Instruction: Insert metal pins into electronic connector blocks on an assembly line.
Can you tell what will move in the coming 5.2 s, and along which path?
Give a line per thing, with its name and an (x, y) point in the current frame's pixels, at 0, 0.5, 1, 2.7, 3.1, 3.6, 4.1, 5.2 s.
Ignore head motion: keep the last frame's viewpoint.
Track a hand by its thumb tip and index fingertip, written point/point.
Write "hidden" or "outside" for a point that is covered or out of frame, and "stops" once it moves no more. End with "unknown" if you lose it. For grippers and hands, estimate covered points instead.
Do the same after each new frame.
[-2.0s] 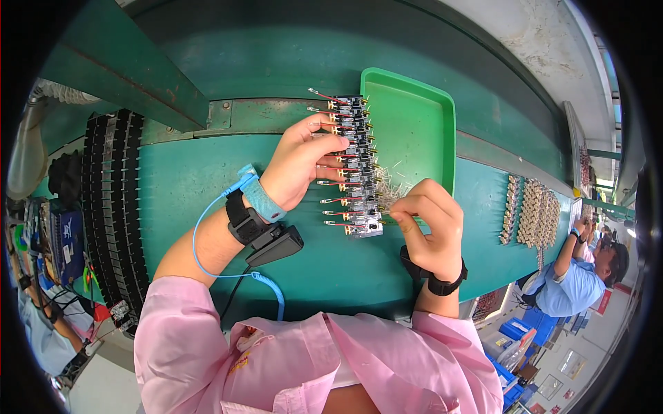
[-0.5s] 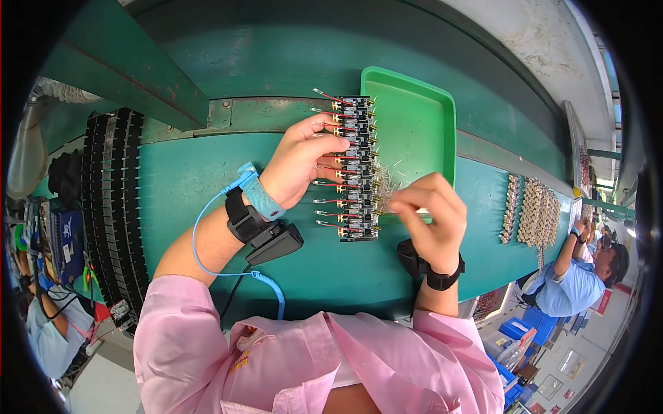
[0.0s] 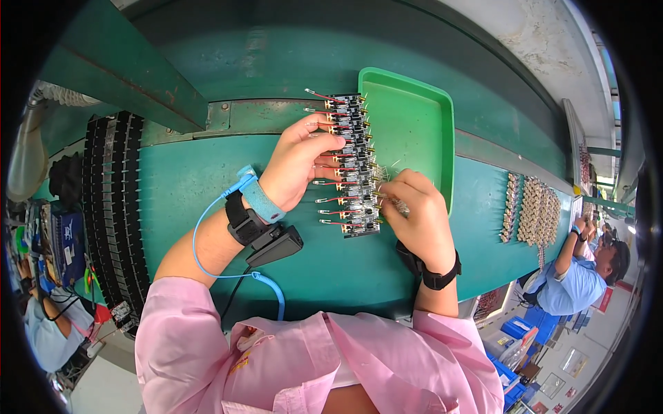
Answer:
small metal pin: hidden hidden (383, 202) (384, 220) (386, 222) hidden hidden hidden
right hand: (390, 201)/(388, 189) (395, 198)/(393, 191) (397, 201)/(397, 197) (397, 219)/(400, 218) (399, 222)/(401, 219) unknown

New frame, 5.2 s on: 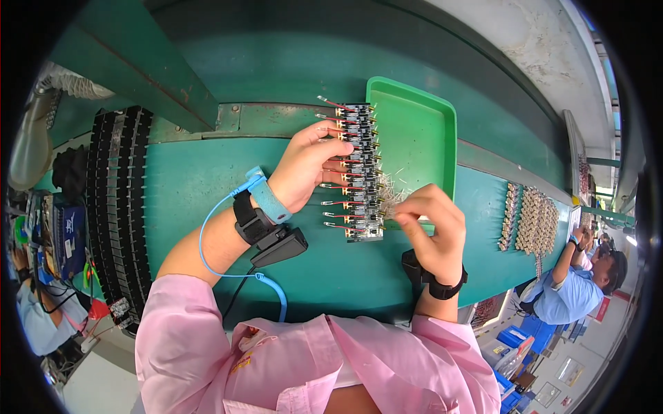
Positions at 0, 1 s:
black connector block strip with red wires: (360, 173) (372, 151)
left hand: (352, 143)/(355, 139) (341, 150)/(344, 121)
right hand: (400, 216)/(402, 210) (416, 200)/(407, 201)

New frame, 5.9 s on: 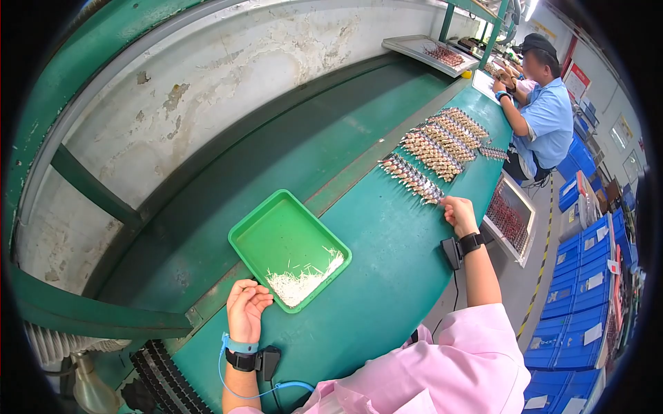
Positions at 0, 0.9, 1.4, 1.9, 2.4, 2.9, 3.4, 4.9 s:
right hand: (443, 199)/(443, 202) (443, 195)/(442, 199) (457, 187)/(454, 187) (368, 223)/(368, 225) (313, 273)/(311, 274) (311, 277)/(311, 278) (310, 279)/(309, 280) (306, 281)/(306, 283)

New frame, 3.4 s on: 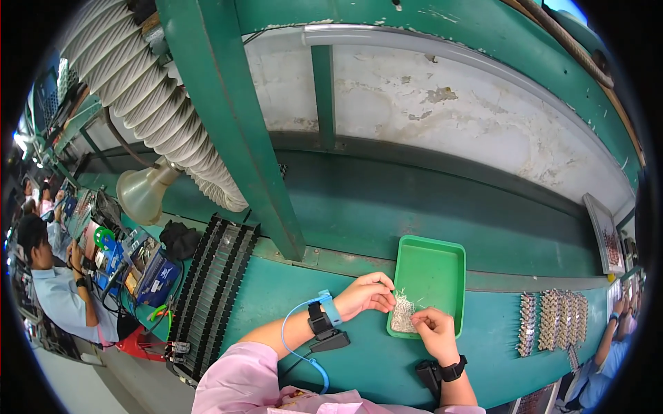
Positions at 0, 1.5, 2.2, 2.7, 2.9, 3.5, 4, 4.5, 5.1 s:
black connector block strip with red wires: hidden (301, 182) (354, 217) (387, 273) (397, 280) (399, 293) (385, 312) (385, 319) (385, 318)
small metal pin: hidden hidden hidden hidden hidden (406, 309) (419, 303) stops
left hand: (387, 289)/(391, 289) (315, 206)/(290, 190) (351, 231)/(350, 223) (373, 306)/(385, 268) (373, 316)/(390, 274) (370, 324)/(396, 285) (381, 309)/(389, 302) stops
right hand: (415, 321)/(414, 320) (412, 319)/(410, 320) (412, 322)/(410, 320) (407, 324)/(408, 314) (405, 322)/(406, 316) (414, 316)/(414, 314) (424, 306)/(426, 304) stops

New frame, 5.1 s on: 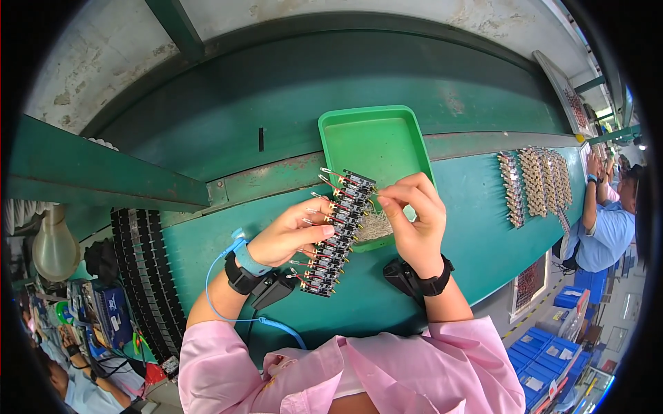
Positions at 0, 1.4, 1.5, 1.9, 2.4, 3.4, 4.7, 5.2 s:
left hand: (333, 228)/(337, 216) (331, 229)/(335, 222) (333, 230)/(337, 222) (330, 223)/(335, 216) (328, 218)/(335, 207) (335, 228)/(344, 217) (343, 237)/(352, 221) (341, 238)/(352, 222)
right hand: (383, 199)/(384, 193) (391, 197)/(390, 194) (390, 197)/(391, 194) (390, 195)/(391, 189) (375, 222)/(373, 217) (377, 221)/(372, 214) (377, 212)/(380, 209) (377, 214)/(381, 212)

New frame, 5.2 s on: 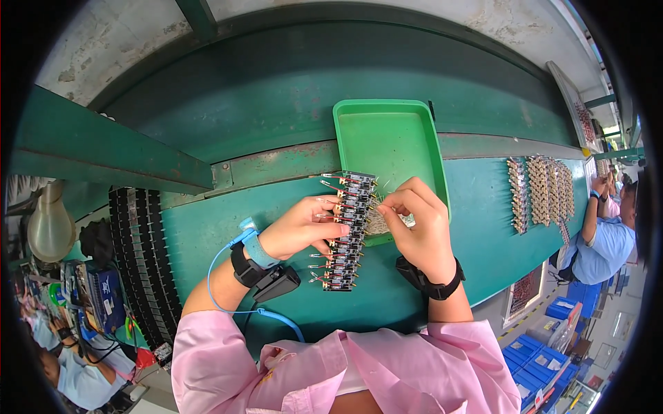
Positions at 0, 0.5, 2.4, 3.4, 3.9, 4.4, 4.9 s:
left hand: (349, 230)/(360, 214) (350, 231)/(362, 215) (351, 231)/(362, 218) (345, 216)/(355, 207) (346, 219)/(356, 211) unknown

